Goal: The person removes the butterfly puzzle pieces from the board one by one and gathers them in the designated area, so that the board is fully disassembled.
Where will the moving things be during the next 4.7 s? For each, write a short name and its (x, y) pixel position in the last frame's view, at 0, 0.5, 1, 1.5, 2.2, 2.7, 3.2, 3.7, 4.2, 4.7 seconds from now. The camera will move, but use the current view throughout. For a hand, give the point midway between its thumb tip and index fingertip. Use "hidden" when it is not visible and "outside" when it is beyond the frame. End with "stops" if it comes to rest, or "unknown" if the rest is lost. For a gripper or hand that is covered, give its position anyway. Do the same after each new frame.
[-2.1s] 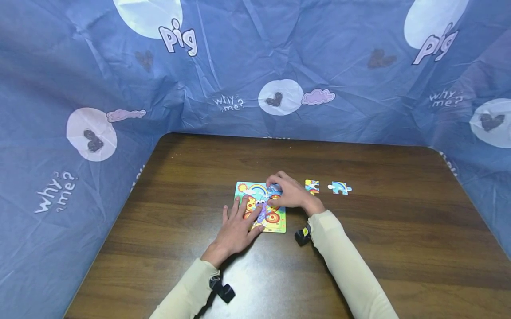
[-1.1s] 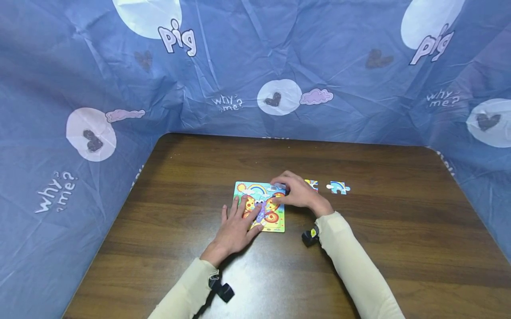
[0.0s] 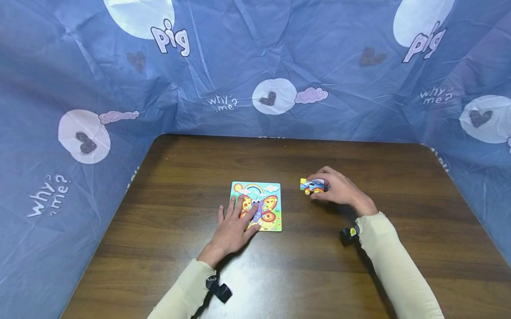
cloud and sky corner puzzle piece: (317, 185) (339, 184) (353, 182) (362, 185) stops
right hand: (304, 187) (325, 186) (340, 183) (349, 186) (348, 186) (348, 186) (349, 187) (349, 187) (339, 177) (310, 173)

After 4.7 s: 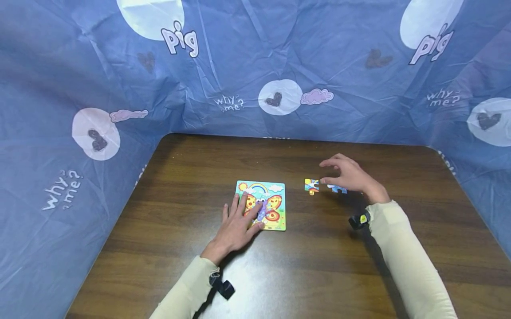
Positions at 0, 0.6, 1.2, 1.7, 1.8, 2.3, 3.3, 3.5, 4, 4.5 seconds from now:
right hand: (315, 173) (275, 179) (252, 192) (248, 199) stops

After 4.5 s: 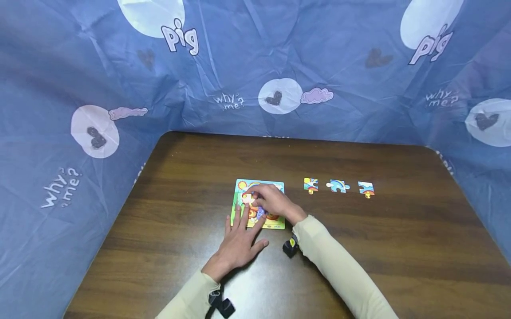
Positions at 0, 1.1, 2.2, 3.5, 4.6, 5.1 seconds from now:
yellow wing and grass puzzle piece: (247, 198) (249, 196) (276, 192) (311, 205) stops
right hand: (247, 196) (249, 192) (277, 190) (310, 201) stops

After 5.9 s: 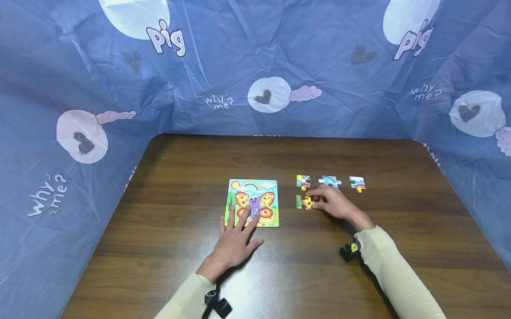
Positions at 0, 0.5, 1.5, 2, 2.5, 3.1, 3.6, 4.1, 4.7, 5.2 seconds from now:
purple butterfly face puzzle piece: (254, 200) (254, 200) (254, 200) (254, 200) (254, 200) (254, 199) (252, 199) (254, 199) (257, 198) (268, 197)
right hand: (304, 198) (304, 192) (254, 192) (251, 194) (249, 196) (248, 196) (249, 196) (250, 197) (253, 194) (264, 194)

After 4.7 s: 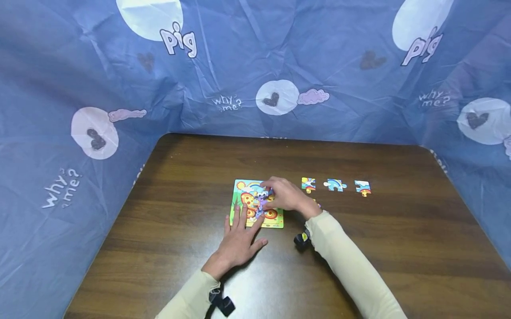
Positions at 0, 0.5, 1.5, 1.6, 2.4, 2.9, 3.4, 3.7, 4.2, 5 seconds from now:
purple butterfly face puzzle piece: (262, 198) (273, 198) (312, 196) (320, 197) (339, 205) stops
right hand: (258, 194) (270, 195) (306, 193) (313, 194) (332, 201) (334, 202) (334, 202) (333, 202) (333, 202) (335, 193)

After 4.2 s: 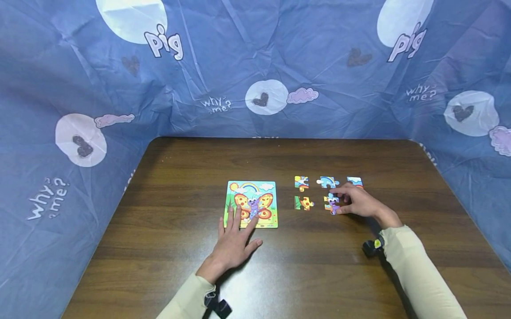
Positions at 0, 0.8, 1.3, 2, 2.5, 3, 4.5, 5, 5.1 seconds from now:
right hand: (326, 199) (327, 191) (299, 184) (265, 193) (259, 199) (258, 202) (261, 201) stops

